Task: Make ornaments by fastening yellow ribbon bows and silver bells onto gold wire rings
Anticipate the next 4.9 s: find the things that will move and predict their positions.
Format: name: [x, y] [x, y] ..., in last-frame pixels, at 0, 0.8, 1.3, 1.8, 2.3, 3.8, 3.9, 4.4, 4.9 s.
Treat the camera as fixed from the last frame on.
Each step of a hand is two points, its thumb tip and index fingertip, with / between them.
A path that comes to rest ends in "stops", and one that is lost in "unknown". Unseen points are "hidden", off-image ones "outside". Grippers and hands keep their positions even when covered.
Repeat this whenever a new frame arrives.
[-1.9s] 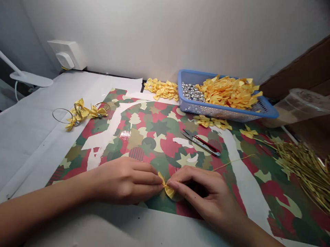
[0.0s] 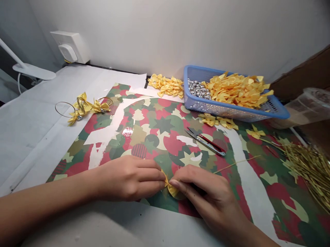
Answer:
thin gold wire strand: [230, 165] [229, 165] [230, 166] [233, 168] [238, 168] [232, 169] [232, 170] [230, 170] [228, 170]
left hand: [160, 187]/[160, 191] [161, 186]/[161, 191] [161, 186]/[162, 186] [161, 182]/[163, 185] [161, 185]/[165, 189] [158, 187]/[165, 194] [159, 188]/[165, 195] [159, 190]/[165, 196] [160, 191]/[162, 197]
right hand: [175, 179]/[175, 194] [176, 181]/[175, 196] [175, 178]/[175, 195] [175, 178]/[175, 194] [173, 176]/[176, 192] [175, 179]/[183, 198] [175, 179]/[183, 198] [177, 182]/[180, 199] [179, 184]/[177, 202]

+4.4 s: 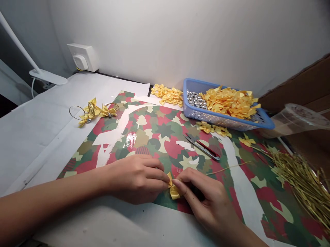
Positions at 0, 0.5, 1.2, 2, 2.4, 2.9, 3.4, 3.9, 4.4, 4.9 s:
yellow ribbon bow: [173, 187] [173, 187] [174, 190] [179, 188] [183, 187] [183, 186] [185, 189] [185, 191] [186, 195] [186, 194]
thin gold wire strand: [223, 169] [222, 170] [225, 170] [228, 170] [229, 170] [225, 174] [220, 177] [218, 177] stops
left hand: [162, 187]/[167, 192] [163, 188]/[164, 194] [166, 180]/[167, 183] [170, 176]/[172, 179] [172, 183]/[177, 175] [179, 187]/[171, 175] [180, 187]/[161, 172] [181, 190]/[156, 176] stops
right hand: [178, 180]/[181, 196] [179, 182]/[178, 198] [174, 176]/[183, 194] [180, 170]/[185, 187] [185, 169]/[186, 185] [182, 171]/[186, 186] [184, 172]/[183, 185] [182, 177]/[181, 185] stops

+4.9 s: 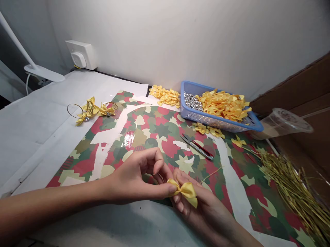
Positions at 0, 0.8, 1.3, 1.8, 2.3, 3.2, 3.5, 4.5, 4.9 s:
yellow ribbon bow: [182, 191] [182, 192] [181, 193] [170, 197] [171, 197] [170, 201] [171, 200] [174, 199] [175, 183]
thin gold wire strand: [211, 175] [210, 174] [210, 174] [210, 171] [208, 171] [208, 172] [208, 172] [208, 171] [213, 168]
left hand: [179, 187]/[152, 173] [177, 191]/[151, 176] [177, 189]/[151, 176] [160, 209]/[149, 220] [161, 218]/[149, 227] [154, 222]/[140, 220] unknown
right hand: [178, 176]/[178, 183] [178, 173]/[177, 189] [179, 172]/[179, 186] [186, 182]/[188, 198] [179, 190]/[181, 206] [180, 191]/[179, 207] [179, 193]/[178, 209] [180, 189]/[175, 186] [189, 191]/[184, 185]

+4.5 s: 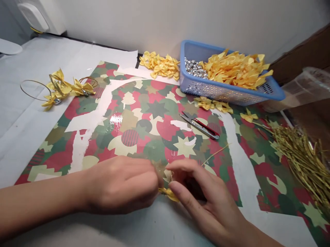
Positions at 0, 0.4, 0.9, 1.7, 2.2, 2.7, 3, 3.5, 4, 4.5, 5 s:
yellow ribbon bow: [168, 193] [167, 175] [160, 175] [159, 172] [156, 172] [157, 173] [158, 163] [127, 115] [131, 117] [125, 117] [125, 117]
thin gold wire strand: [211, 156] [221, 154] [220, 159] [216, 162] [225, 157] [223, 161] [240, 175] [216, 174] [196, 184] [167, 184] [154, 191]
left hand: [149, 187]/[140, 201] [163, 179]/[132, 165] [160, 184]/[131, 166] [152, 177]/[129, 165] [157, 175]/[132, 165] [155, 172]/[136, 162] [152, 166]/[134, 160] [124, 117]/[105, 119] [125, 116]/[106, 119] [160, 175]/[168, 164] [163, 182]/[154, 184]
right hand: [175, 180]/[168, 177] [186, 184]/[179, 182] [171, 177]/[165, 183] [176, 215]/[173, 189] [166, 184]/[160, 189] [168, 198]/[158, 210] [176, 225]/[174, 239] unknown

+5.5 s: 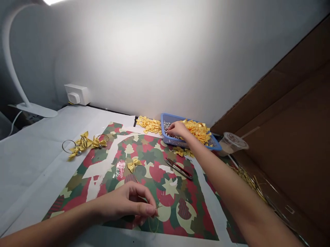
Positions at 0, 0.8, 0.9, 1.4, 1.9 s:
thin gold wire strand: [153, 220] [150, 206] [152, 206] stops
small silver bell: hidden [168, 190] [170, 191] [169, 198] [163, 196]
left hand: [156, 211]/[153, 215] [156, 190]/[155, 196] [157, 191]/[156, 198] [158, 194]/[159, 200] [160, 195]/[160, 201]
right hand: [164, 126]/[165, 125] [168, 191]/[171, 186] [168, 193]/[171, 188] [167, 205]/[170, 193] [165, 208]/[166, 190]

